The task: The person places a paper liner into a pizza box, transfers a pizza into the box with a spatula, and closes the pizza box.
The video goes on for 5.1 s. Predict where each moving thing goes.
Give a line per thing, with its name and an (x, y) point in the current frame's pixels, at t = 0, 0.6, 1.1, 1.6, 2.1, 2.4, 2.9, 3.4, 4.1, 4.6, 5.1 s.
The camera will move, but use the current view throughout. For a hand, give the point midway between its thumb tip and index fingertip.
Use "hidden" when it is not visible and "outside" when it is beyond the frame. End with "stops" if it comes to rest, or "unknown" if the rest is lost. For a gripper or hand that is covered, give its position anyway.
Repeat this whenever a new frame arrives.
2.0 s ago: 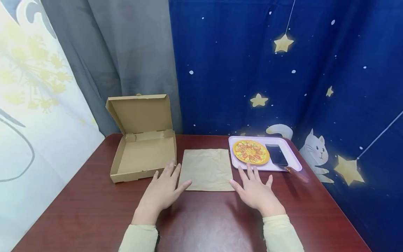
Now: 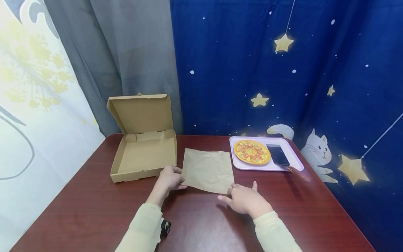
brown paper liner: (208, 170) (205, 164) (202, 161) (200, 154) (190, 150) (179, 146) (161, 143) (151, 145) (149, 148) (149, 149) (149, 152)
left hand: (179, 177) (177, 172) (175, 170) (173, 165) (162, 161) (151, 157) (131, 155) (120, 158) (117, 158) stops
right hand: (220, 196) (221, 193) (222, 187) (226, 182) (228, 182) stops

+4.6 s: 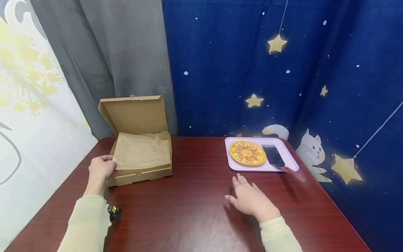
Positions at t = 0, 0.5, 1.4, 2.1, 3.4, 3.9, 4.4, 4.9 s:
left hand: (109, 162) (110, 163) (107, 164) (105, 160) (171, 164) (177, 172) unknown

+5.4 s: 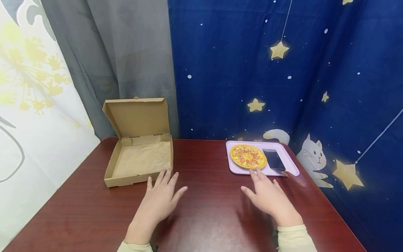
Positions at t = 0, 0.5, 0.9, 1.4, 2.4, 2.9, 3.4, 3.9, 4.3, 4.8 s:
metal spatula with wooden handle: (275, 161) (275, 161) (275, 161) (275, 161) (275, 161) (275, 161) (277, 160) (280, 157) (276, 154) (269, 156)
right hand: (243, 180) (262, 169) (274, 165) (283, 169) (286, 180) (284, 177) (286, 176) (291, 173) (287, 170) (281, 171)

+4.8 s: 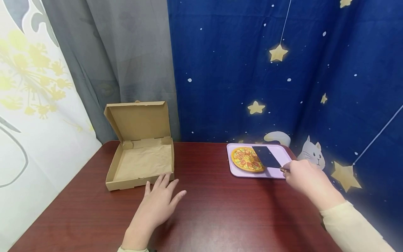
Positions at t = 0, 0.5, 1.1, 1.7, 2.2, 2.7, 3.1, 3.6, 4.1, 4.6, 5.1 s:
metal spatula with wooden handle: (268, 158) (262, 166) (266, 182) (267, 184) (266, 185) (265, 184) (265, 184) (264, 183) (263, 183) (262, 182) (260, 180)
left hand: (177, 187) (176, 187) (175, 185) (162, 183) (138, 182) (131, 184) (130, 184) (134, 184) (134, 184) unknown
right hand: (282, 173) (277, 181) (281, 196) (283, 198) (282, 198) (281, 197) (280, 197) (277, 195) (278, 193) (276, 193) (271, 194)

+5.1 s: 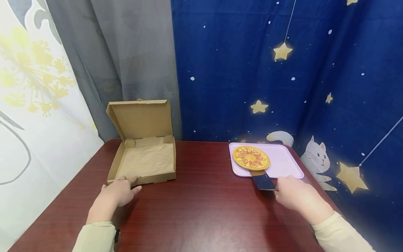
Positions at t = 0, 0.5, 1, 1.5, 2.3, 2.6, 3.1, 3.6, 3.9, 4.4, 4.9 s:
metal spatula with wooden handle: (263, 181) (262, 179) (260, 177) (259, 176) (257, 173) (257, 173) (255, 171) (254, 169) stops
right hand: (274, 195) (273, 194) (269, 195) (266, 192) (263, 187) (262, 185) (262, 181) (260, 178) (259, 177) stops

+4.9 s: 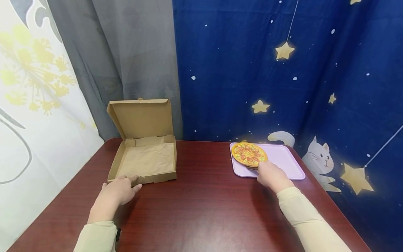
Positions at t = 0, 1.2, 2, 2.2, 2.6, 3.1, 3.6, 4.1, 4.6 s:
metal spatula with wooden handle: (253, 168) (255, 168) (255, 165) (256, 163) (257, 164) (262, 160) (268, 168) (274, 173) (274, 172)
toy pizza: (249, 155) (248, 154) (251, 152) (252, 148) (252, 149) (256, 145) (262, 149) (269, 155) (268, 153)
right hand: (258, 176) (254, 174) (254, 171) (255, 169) (255, 169) (262, 168) (269, 175) (276, 182) (276, 182)

